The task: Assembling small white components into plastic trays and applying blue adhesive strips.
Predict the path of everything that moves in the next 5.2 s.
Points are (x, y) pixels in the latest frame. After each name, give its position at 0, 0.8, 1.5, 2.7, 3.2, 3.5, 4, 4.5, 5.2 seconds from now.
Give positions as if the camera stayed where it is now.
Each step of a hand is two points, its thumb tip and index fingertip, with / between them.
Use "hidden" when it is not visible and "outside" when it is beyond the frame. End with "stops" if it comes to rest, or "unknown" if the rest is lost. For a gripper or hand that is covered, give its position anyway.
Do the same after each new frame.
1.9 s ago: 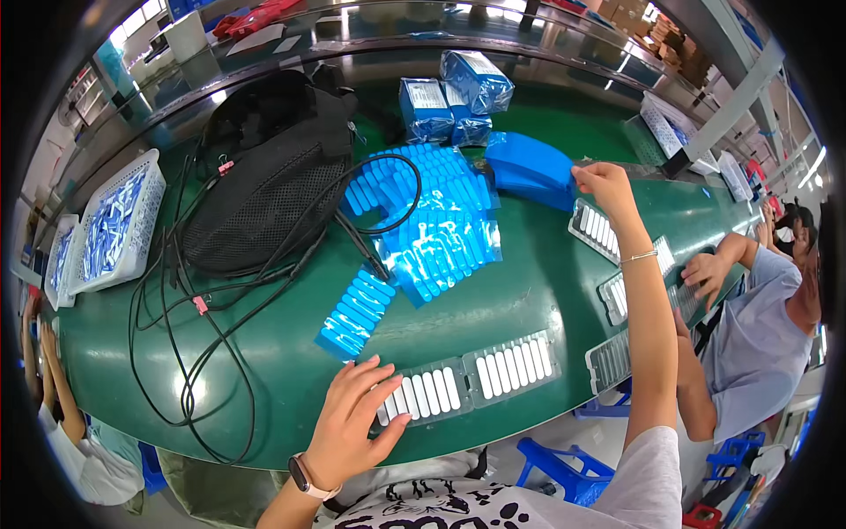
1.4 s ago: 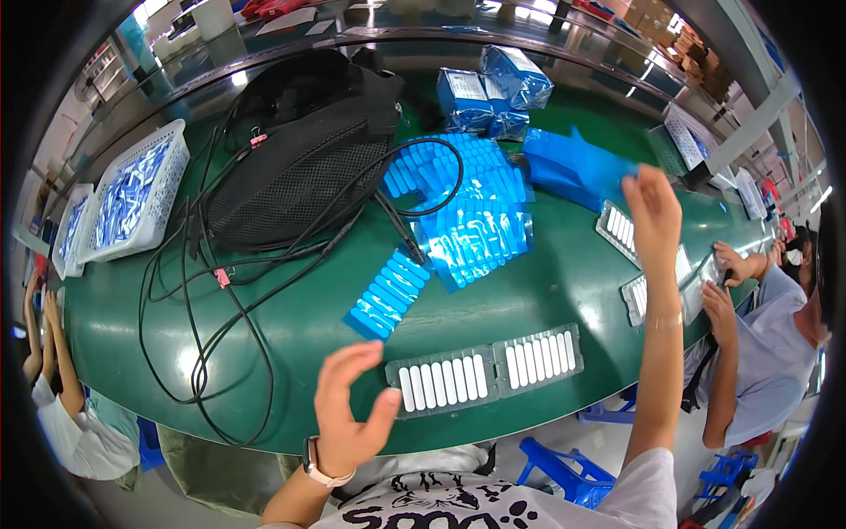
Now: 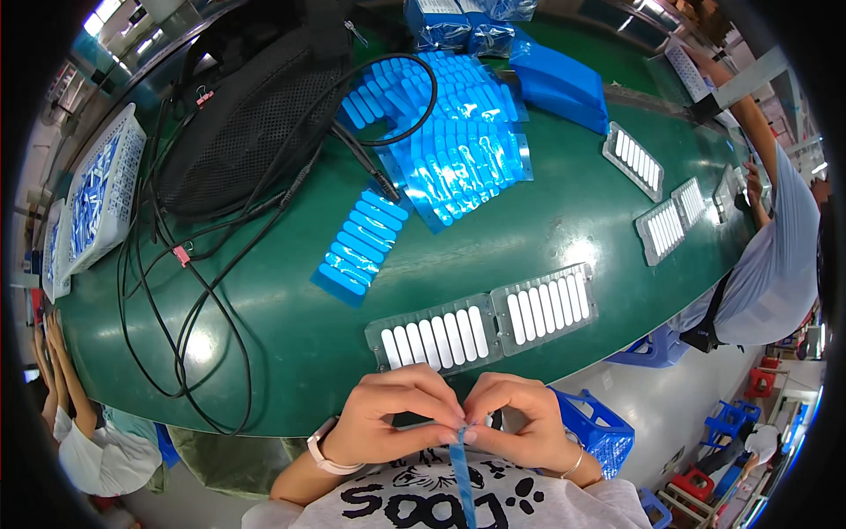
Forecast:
blue adhesive film sheet: (461, 476) (428, 401) (444, 372) (431, 362) (433, 347) stops
transparent backing liner: hidden hidden hidden (316, 389) (334, 369) stops
left hand: (453, 445)/(459, 422) (343, 382)/(349, 373) (380, 403)/(381, 392) (363, 380)/(350, 365) (372, 349)/(366, 367) (374, 345)/(365, 364) (373, 349)/(364, 367) stops
right hand: (461, 436)/(468, 423) (489, 406)/(506, 395) (499, 380)/(507, 364) (506, 367)/(520, 345) (501, 344)/(533, 335) (502, 340)/(534, 334) (500, 338)/(529, 333) (501, 340)/(527, 327) (505, 328)/(505, 317)

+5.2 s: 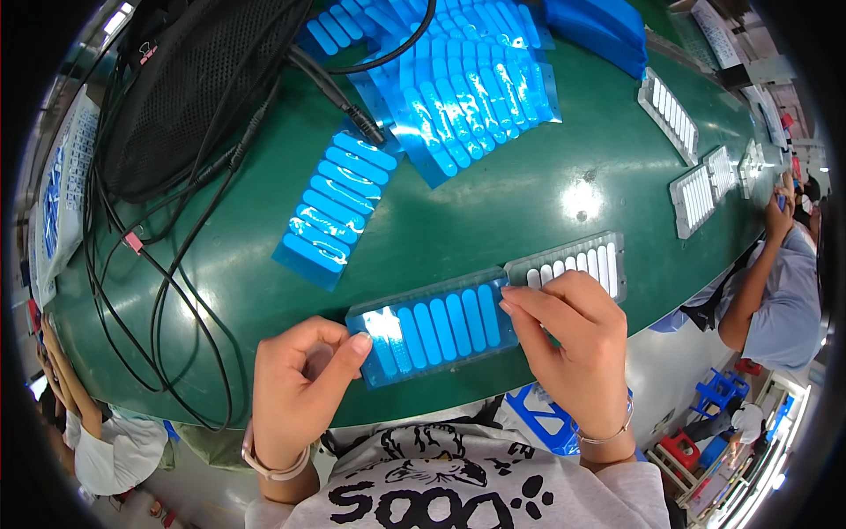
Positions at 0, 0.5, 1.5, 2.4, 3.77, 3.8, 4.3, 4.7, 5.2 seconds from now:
blue adhesive film sheet: (434, 331) (436, 331) (434, 320) (435, 326) (512, 325) (526, 323) (525, 327) (463, 292) (454, 129)
transparent backing liner: (317, 361) hidden hidden hidden (409, 458) (409, 461) (448, 362) (362, 402) (319, 362)
left hand: (362, 342)/(352, 356) (367, 342)/(352, 357) (362, 336)/(344, 350) (370, 342)/(357, 360) (481, 344)/(455, 378) (498, 338)/(473, 375) (499, 372)/(456, 283) (425, 319)/(420, 267) (344, 164)/(327, 139)
right hand: (520, 308)/(523, 298) (532, 315)/(519, 291) (420, 432)/(387, 335) (563, 323)/(548, 228) (492, 365)/(514, 261) (487, 360)/(505, 263) (492, 347)/(472, 277) (515, 319)/(502, 234) (507, 176)/(484, 53)

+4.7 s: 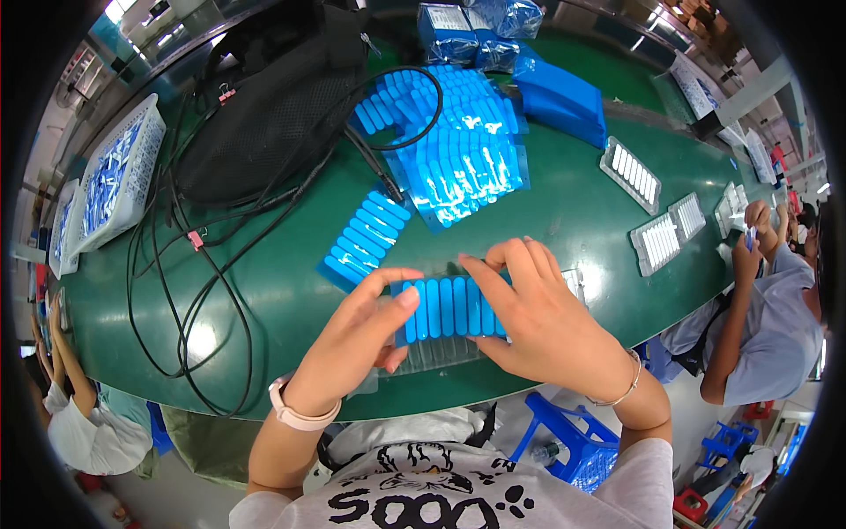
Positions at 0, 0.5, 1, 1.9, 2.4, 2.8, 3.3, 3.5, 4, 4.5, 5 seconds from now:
blue adhesive film sheet: (449, 308) (449, 193) (456, 197) stops
blue adhesive film sheet: hidden (556, 77) (568, 94) (515, 384) (583, 405) (585, 393) (582, 396) (558, 404) (571, 360) (595, 328) (604, 329)
transparent backing liner: (366, 380) (338, 344) (313, 309) hidden hidden hidden hidden hidden hidden hidden hidden
transparent backing liner: hidden hidden hidden hidden hidden hidden hidden hidden (412, 363) (443, 366) (469, 367)
left hand: (419, 315)/(419, 286) (374, 211)/(362, 194) (331, 225)/(337, 218) (508, 377)/(526, 338) (514, 384)/(503, 369) (515, 369)/(509, 356) (521, 365)/(519, 352) (521, 374)/(524, 362) (452, 374)/(431, 351) (481, 339)/(471, 313) (514, 360)/(517, 320)
right hand: (489, 333)/(476, 263) (486, 229)/(469, 141) (602, 102)/(603, 106) (525, 353)/(538, 339) (519, 384)/(530, 360) (521, 362)/(522, 347) (529, 354)/(541, 336) (556, 359)/(574, 347) (612, 324)/(619, 317) (605, 317)/(609, 307) (606, 338)/(610, 324)

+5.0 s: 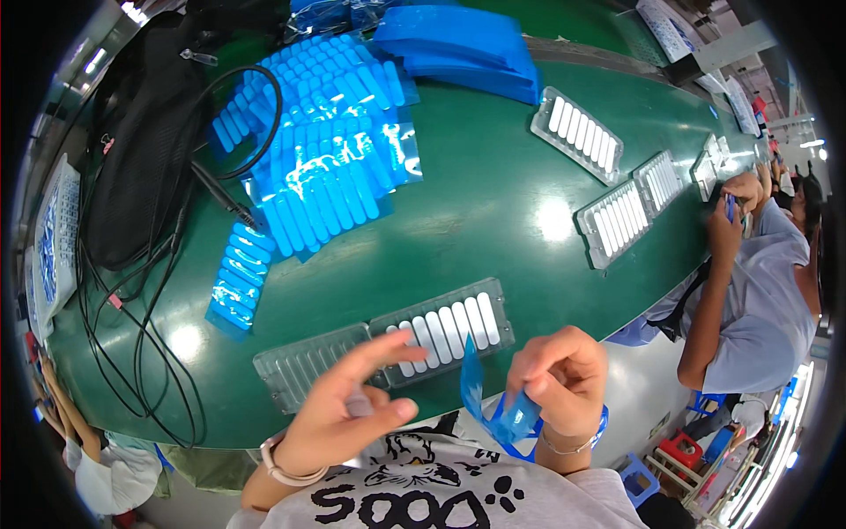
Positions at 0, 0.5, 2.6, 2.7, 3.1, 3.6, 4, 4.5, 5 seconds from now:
blue adhesive film sheet: (492, 407) (453, 374) (435, 346) (435, 344) (436, 345) (441, 341) (438, 342) (442, 334) (432, 333)
transparent backing liner: (358, 413) (336, 408) hidden (345, 381) (346, 383) (353, 377) (360, 374) (359, 372) (354, 350)
left hand: (411, 401)/(415, 350) (391, 398)/(385, 393) unknown
right hand: (522, 382)/(525, 368) (522, 333)/(523, 321) (505, 328)/(528, 309) (504, 328)/(517, 307) (505, 331)/(506, 304) (500, 347)/(507, 307) (441, 390)/(448, 323) (409, 435)/(406, 344) (438, 439)/(442, 331)

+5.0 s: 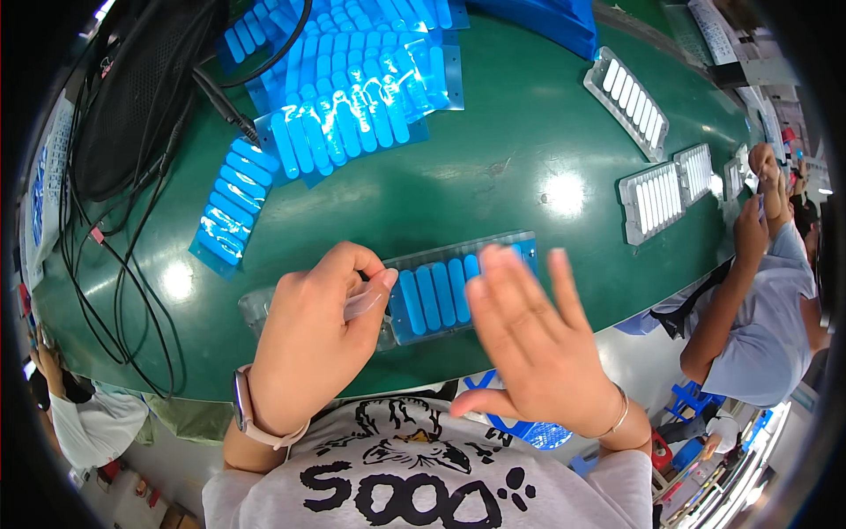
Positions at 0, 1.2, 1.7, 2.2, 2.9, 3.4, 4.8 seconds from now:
blue adhesive film sheet: (456, 288) (538, 247) (459, 170) (346, 130) stops
clear plastic slotted tray: (297, 311) (297, 311) (297, 311) (297, 311) (329, 318) (548, 303) (638, 299)
clear plastic slotted tray: (459, 286) (459, 286) (459, 286) (459, 286) (462, 294) (629, 297) (706, 268)
clear plastic slotted tray: (653, 202) (653, 202) (653, 202) (653, 202) (653, 202) (653, 202) (599, 235)
transparent backing liner: (365, 299) (416, 347) (271, 314) (206, 161) hidden hidden hidden
left hand: (384, 278)/(374, 282) (521, 214)/(502, 239) (311, 138)/(316, 173) (233, 132)/(223, 125) (334, 372)/(288, 289) (518, 351)/(510, 281) (555, 310)/(558, 252)
right hand: (449, 412)/(472, 289) (543, 280)/(550, 266) (574, 195)/(581, 186) outside (496, 268)/(472, 170) (614, 332)/(624, 269) (705, 204)/(699, 153)

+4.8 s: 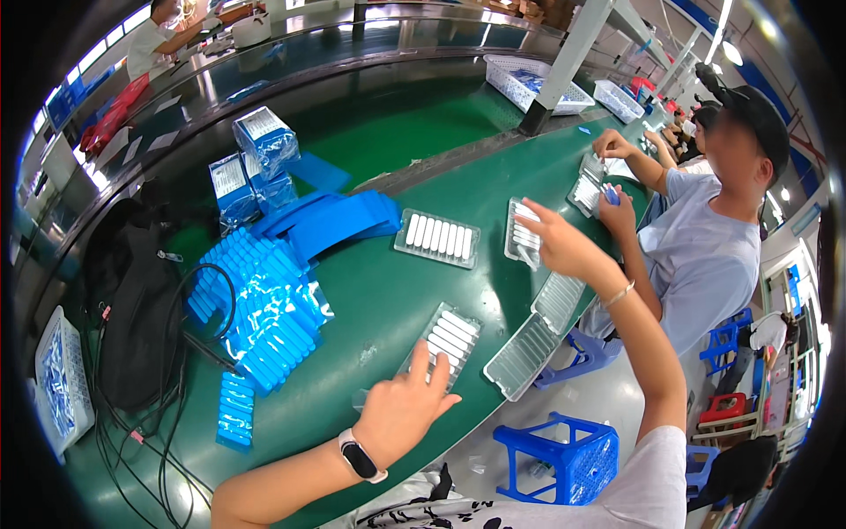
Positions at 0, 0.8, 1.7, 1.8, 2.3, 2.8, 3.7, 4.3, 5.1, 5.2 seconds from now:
blue adhesive film sheet: (338, 222) (338, 222) (338, 222) (338, 222) (338, 222) (338, 222) (344, 220) (331, 233) (319, 319) (286, 486)
clear plastic slotted tray: (443, 344) (393, 391) (357, 422) (355, 426) (322, 450) (330, 459) (274, 484) (263, 490) stops
clear plastic slotted tray: (525, 233) (523, 232) (509, 262) (495, 284) (366, 403) (322, 460) stops
clear plastic slotted tray: (438, 238) (438, 238) (438, 238) (438, 238) (438, 238) (457, 288) (395, 387) stops
left hand: (456, 401)/(433, 367) (381, 441)/(365, 410) (346, 469)/(332, 439) (345, 474)/(330, 443) (322, 491)/(299, 445) (325, 494)/(287, 448) (250, 498)/(234, 486) (219, 480)/(231, 475) (224, 485)/(228, 473) (239, 472)/(245, 454)
right hand: (547, 246)/(517, 218) (531, 258)/(527, 247) (524, 241)/(525, 229) (519, 263)/(521, 248) (437, 409)/(434, 363) (516, 306)/(476, 259) (383, 211)/(407, 201) (383, 232)/(387, 221) (333, 314)/(333, 299) (306, 477)/(292, 461)

